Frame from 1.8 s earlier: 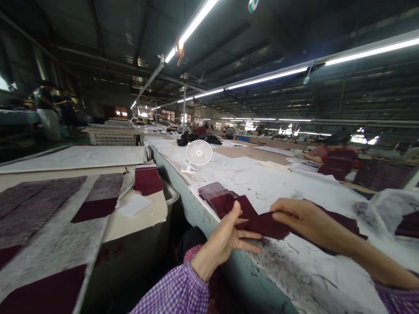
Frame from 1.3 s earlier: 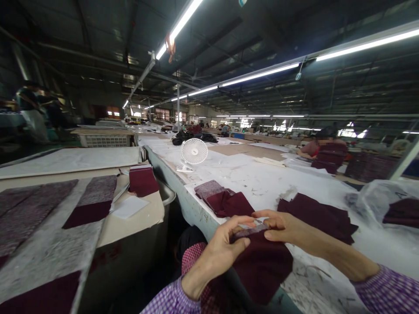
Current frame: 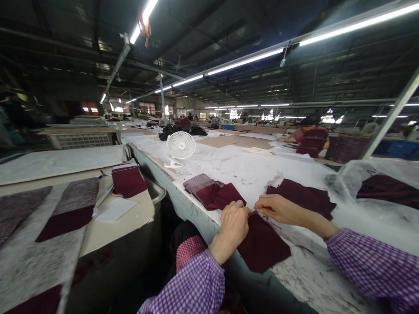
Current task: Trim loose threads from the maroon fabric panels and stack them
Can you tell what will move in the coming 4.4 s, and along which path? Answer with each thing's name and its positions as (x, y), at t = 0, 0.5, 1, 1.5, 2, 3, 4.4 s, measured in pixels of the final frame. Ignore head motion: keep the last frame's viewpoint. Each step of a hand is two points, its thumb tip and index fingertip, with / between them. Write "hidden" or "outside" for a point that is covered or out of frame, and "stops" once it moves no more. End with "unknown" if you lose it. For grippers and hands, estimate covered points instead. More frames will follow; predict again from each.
maroon fabric panel: (262, 242) (262, 243) (257, 246) (247, 245) (244, 248) (233, 250) (296, 214)
left hand: (247, 214)/(252, 216) (248, 214)/(252, 218) (246, 217)/(250, 219) (236, 218)/(236, 224) (232, 218)/(231, 219) (221, 218)/(225, 223) (209, 197)/(214, 199)
right hand: (259, 209)/(257, 214) (258, 213)/(258, 217) (261, 212)/(250, 214) (259, 218)/(246, 220) (256, 221)/(238, 220) (254, 217)/(227, 222) (228, 204)/(228, 193)

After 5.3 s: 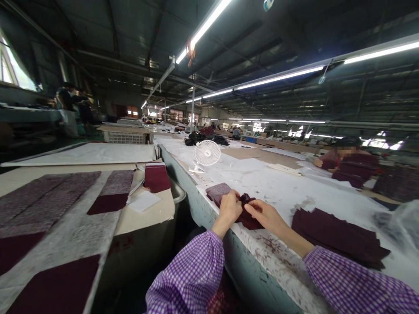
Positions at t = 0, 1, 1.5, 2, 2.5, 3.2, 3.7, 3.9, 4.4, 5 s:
maroon fabric panel: (247, 214) (260, 209) (305, 207) (285, 217) (252, 223) (273, 259) (269, 249) (272, 266) (285, 268) (277, 266)
left hand: (238, 204)/(241, 198) (230, 201)/(235, 200) (230, 203)/(232, 198) (236, 198)/(240, 202) (215, 189)/(217, 196) (265, 236)/(266, 241) (246, 226)/(244, 239) (240, 225)/(240, 233) (268, 225)/(270, 226) (268, 232)/(272, 234)
right hand: (246, 205)/(247, 208) (272, 196)/(270, 199) (311, 197)/(317, 204) (293, 203)/(287, 204) (264, 212)/(255, 211) (270, 222)/(267, 208) (272, 211)/(276, 224) (276, 208)/(279, 220) (280, 223)/(281, 228) (281, 229)/(276, 234)

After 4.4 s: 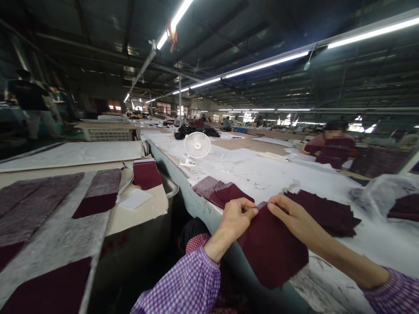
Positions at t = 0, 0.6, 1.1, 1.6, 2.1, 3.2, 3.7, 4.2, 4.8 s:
maroon fabric panel: (272, 246) (274, 239) (272, 239) (266, 240) (262, 239) (244, 242) (236, 243) (244, 241) (291, 214)
left hand: (257, 210)/(258, 211) (257, 216)/(261, 217) (257, 215)/(261, 217) (258, 216)/(260, 219) (255, 217)/(258, 221) (230, 215)/(234, 220) (228, 217)/(234, 221) (221, 205)/(224, 207) (225, 208)/(229, 206)
right hand: (268, 206)/(269, 211) (269, 212)/(265, 217) (267, 215)/(267, 218) (272, 219)/(265, 220) (269, 220)/(258, 220) (264, 220)/(240, 220) (263, 218)/(236, 219) (255, 216)/(246, 210) (271, 187)/(267, 185)

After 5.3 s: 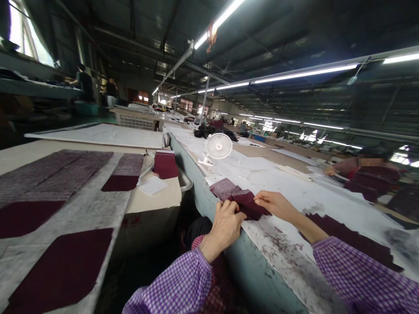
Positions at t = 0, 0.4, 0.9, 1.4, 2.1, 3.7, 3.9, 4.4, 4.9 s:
maroon fabric panel: (249, 205) (250, 206) (247, 208) (252, 208) (245, 203) (316, 204) (309, 245) (295, 275) (290, 267)
left hand: (242, 218)/(248, 219) (239, 211)/(245, 206) (238, 210)/(242, 207) (242, 205)/(248, 201) (263, 216)/(262, 216) (260, 204)/(257, 201) (270, 205)/(268, 212) (275, 248)/(287, 219) (284, 229)/(283, 228)
right hand: (256, 202)/(256, 206) (256, 200)/(256, 204) (259, 224)/(253, 215) (258, 212)/(269, 219) (256, 206)/(261, 214) (318, 186)/(319, 199) (299, 230)/(311, 245) (296, 240)/(283, 220) (292, 244)/(281, 226)

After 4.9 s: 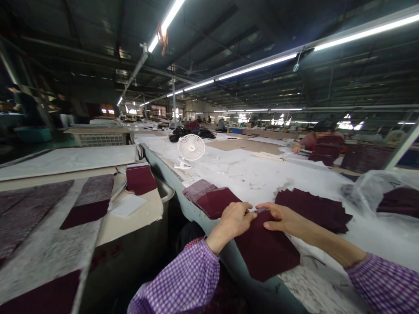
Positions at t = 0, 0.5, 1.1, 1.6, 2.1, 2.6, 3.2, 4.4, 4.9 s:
maroon fabric panel: (265, 246) (272, 241) (272, 243) (272, 240) (268, 240) (265, 243) (265, 243) (296, 208) (298, 209)
left hand: (255, 212)/(256, 212) (256, 216)/(260, 220) (257, 217)/(261, 221) (256, 218)/(261, 223) (246, 217)/(249, 224) (245, 218)/(246, 226) (238, 217)/(239, 219) (219, 213)/(224, 215) (218, 212)/(223, 214)
right hand: (263, 224)/(255, 209) (270, 210)/(265, 212) (268, 213)/(269, 218) (274, 213)/(266, 214) (271, 217)/(260, 218) unknown

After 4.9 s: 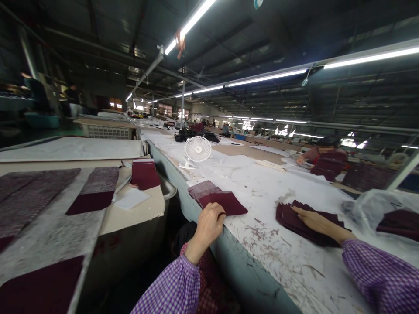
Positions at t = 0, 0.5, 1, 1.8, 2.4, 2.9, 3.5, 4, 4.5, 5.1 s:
maroon fabric panel: (299, 220) (301, 220) (315, 220) stops
maroon fabric panel: (225, 202) (225, 202) (219, 202) (228, 204) (226, 201) (230, 203) (257, 215) (263, 243) stops
left hand: (222, 214)/(226, 217) (221, 215)/(225, 218) (218, 207)/(220, 205) (220, 206)/(224, 203) (220, 209)/(219, 213) (224, 206)/(220, 205) (229, 195)/(227, 198) (253, 222)/(249, 216) (254, 215)/(254, 216) (253, 216)/(256, 220)

